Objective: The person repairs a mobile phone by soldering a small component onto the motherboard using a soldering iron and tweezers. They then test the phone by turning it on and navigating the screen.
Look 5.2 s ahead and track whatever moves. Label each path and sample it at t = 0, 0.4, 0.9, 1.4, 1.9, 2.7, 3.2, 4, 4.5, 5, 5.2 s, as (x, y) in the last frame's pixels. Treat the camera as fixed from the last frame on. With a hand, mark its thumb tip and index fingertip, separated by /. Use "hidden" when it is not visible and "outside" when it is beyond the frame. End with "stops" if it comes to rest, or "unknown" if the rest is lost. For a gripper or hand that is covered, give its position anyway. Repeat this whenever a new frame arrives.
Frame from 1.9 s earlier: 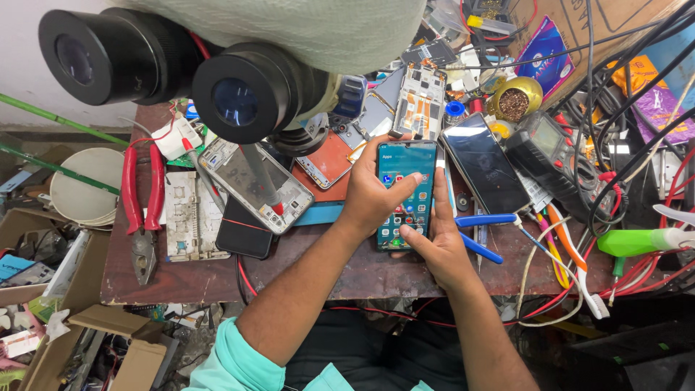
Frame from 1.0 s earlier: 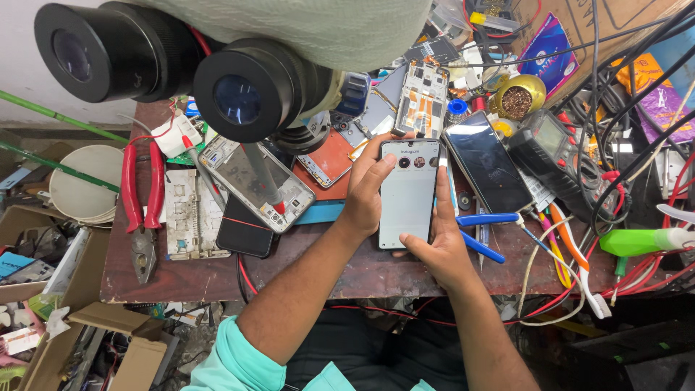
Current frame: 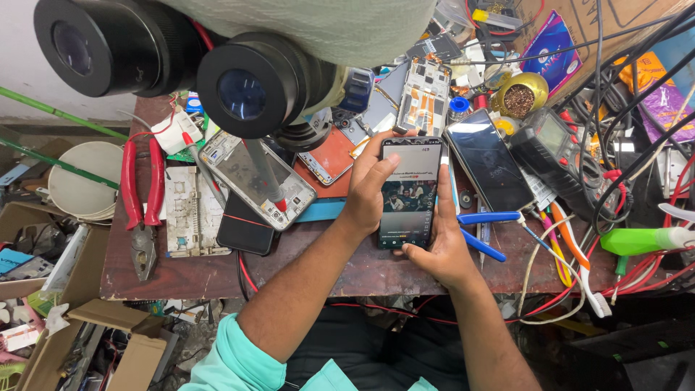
left hand: (393, 158)/(411, 134) (389, 153)/(411, 135) (389, 153)/(411, 134) (389, 153)/(411, 133) (379, 141)/(406, 137) (371, 141)/(398, 132) (374, 146)/(398, 130) (375, 147)/(398, 132) (377, 136)/(397, 129) stops
right hand: (406, 247)/(448, 166) (403, 243)/(448, 166) (402, 243)/(447, 166) (402, 242)/(447, 166) (403, 229)/(433, 169) (399, 233)/(427, 171) stops

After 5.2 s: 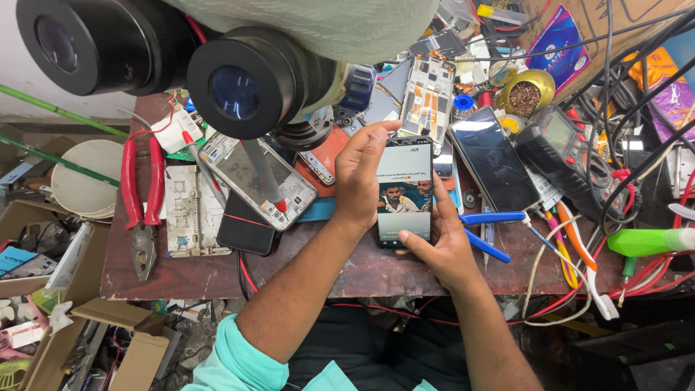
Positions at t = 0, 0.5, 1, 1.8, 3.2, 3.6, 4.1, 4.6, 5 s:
smartphone without back cover: (404, 193) (404, 193) (408, 195) (400, 210) (406, 196) stops
left hand: (378, 133)/(399, 125) (383, 140)/(395, 132) (380, 133)/(397, 126) (365, 122)/(400, 125) (379, 129)/(406, 132) (381, 128)/(409, 131) (376, 128)/(407, 134) (378, 130)/(410, 135) (380, 130)/(413, 136)
right hand: (403, 235)/(432, 171) (412, 223)/(413, 190) (420, 220)/(418, 192) (417, 224)/(414, 201) (417, 226)/(416, 191) (411, 230)/(414, 189) (404, 232)/(409, 188) (411, 232)/(409, 191) (406, 238)/(413, 189)

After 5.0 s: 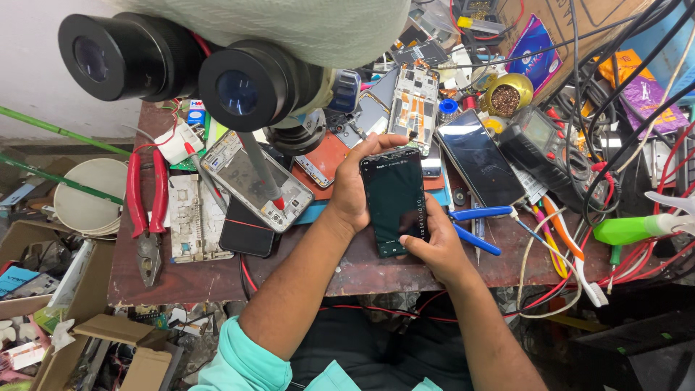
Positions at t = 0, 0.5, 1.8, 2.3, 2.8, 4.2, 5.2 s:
smartphone without back cover: (396, 202) (397, 204) (473, 174) (458, 176) (442, 193) (395, 204) (399, 206)
left hand: (371, 136)/(404, 141) (372, 137)/(404, 142) (446, 171)/(438, 139) (460, 227)/(421, 157) (458, 253)/(436, 164) (354, 184)/(420, 183) (363, 184)/(420, 181)
right hand: (403, 240)/(407, 192) (403, 242)/(409, 193) (507, 190)/(452, 164) (477, 208)/(450, 172) (412, 240)/(450, 190) (450, 245)/(463, 199) (428, 174)/(435, 171)

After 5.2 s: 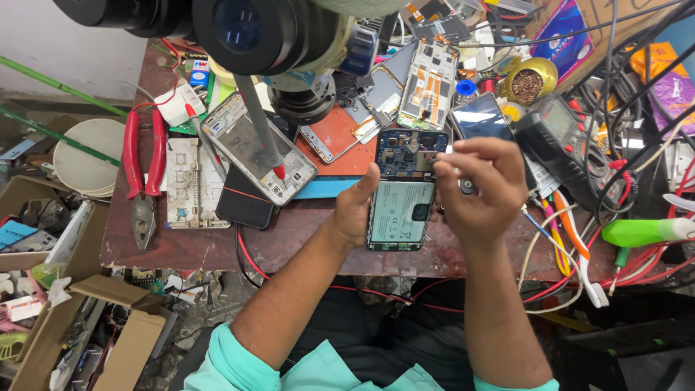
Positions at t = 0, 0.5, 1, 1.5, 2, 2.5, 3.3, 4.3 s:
smartphone without back cover: (404, 190) (406, 192) (396, 186) (413, 177) (424, 173) (425, 176) (418, 178) (412, 180)
left hand: (368, 164)/(428, 167) (369, 162)/(435, 171) (354, 161)/(420, 165) (354, 206)/(398, 126) (379, 190)/(393, 126) (415, 218)/(397, 139) (434, 221)/(410, 166) (433, 229)/(394, 139)
right hand: (438, 158)/(445, 156) (475, 157)/(460, 142) (422, 193)/(449, 167) (414, 233)/(421, 168) (411, 234)/(441, 155) (408, 227)/(441, 163) (416, 218)/(435, 168) (409, 224)/(429, 171)

